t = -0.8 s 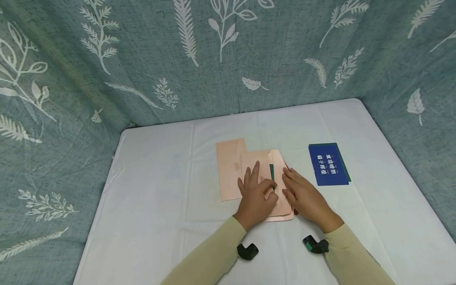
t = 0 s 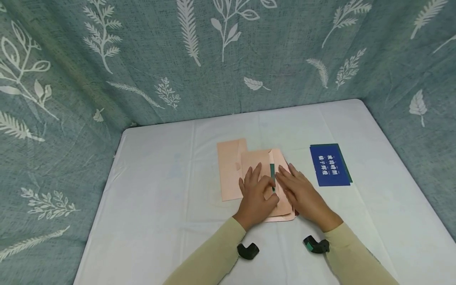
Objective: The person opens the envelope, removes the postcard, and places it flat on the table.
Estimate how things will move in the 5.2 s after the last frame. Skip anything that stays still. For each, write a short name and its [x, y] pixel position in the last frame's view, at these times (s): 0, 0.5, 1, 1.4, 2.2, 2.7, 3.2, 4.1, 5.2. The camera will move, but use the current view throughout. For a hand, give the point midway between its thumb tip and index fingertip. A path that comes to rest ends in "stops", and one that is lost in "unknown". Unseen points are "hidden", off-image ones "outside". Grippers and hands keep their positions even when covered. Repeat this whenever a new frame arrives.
green postcard with white text: [272, 174] [272, 177] [273, 183] [274, 183] [274, 183] [274, 183] [275, 184] [278, 185] [280, 181]

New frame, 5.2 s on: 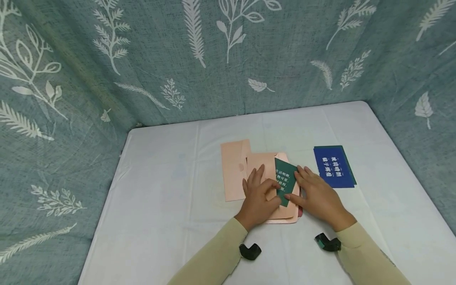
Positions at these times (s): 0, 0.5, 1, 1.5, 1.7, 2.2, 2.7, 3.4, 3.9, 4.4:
green postcard with white text: [284, 182] [288, 182] [292, 183] [294, 181] [294, 181] [294, 181] [293, 181] [301, 177] [307, 176] [315, 172]

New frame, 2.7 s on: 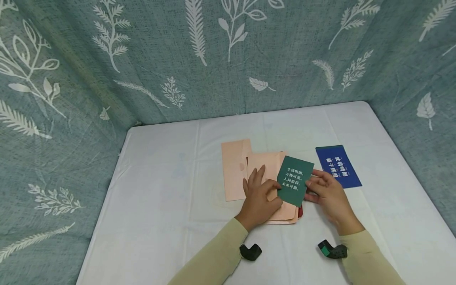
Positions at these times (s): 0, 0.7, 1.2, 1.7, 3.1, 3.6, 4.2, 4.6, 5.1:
green postcard with white text: [294, 180] [302, 177] [308, 176] [317, 172] [338, 170] stops
left hand: [268, 193] [267, 194] [267, 194] [267, 194] [267, 194] [267, 194] [267, 194] [267, 192] [263, 184]
right hand: [297, 175] [307, 173] [314, 170] [321, 166] [340, 158] [343, 159] [293, 173] [279, 181] [278, 181]

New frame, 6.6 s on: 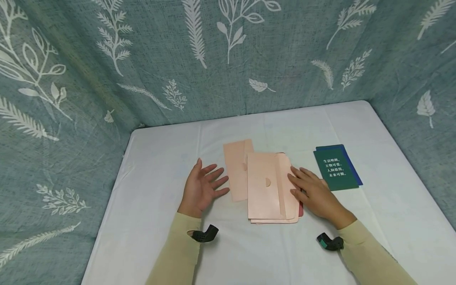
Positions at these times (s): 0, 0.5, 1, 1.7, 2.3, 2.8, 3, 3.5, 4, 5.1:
pink envelope: [239, 170] [239, 170] [241, 169] [239, 170] [226, 166] [224, 162] [229, 163] [244, 170] [255, 176] [263, 185]
left hand: [201, 162] [208, 163] [221, 167] [219, 168] [203, 165] [201, 163] [205, 164] [219, 169] [229, 175] [231, 179]

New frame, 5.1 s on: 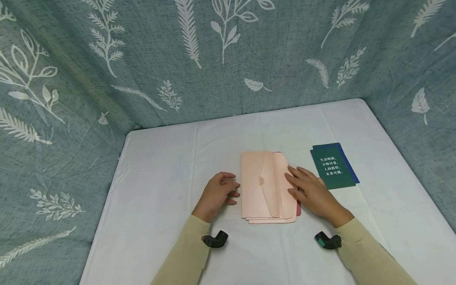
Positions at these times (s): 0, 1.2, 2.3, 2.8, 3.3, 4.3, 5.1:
right hand: [277, 180] [275, 180] [256, 191] [257, 190] [257, 188] [265, 181] [271, 179]

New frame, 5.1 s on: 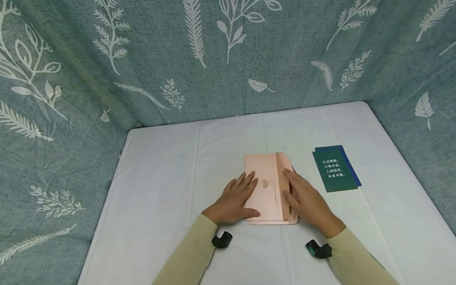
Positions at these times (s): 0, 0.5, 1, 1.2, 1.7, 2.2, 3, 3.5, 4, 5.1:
left hand: [249, 193] [249, 193] [249, 192] [251, 192] [258, 189] [262, 186] stops

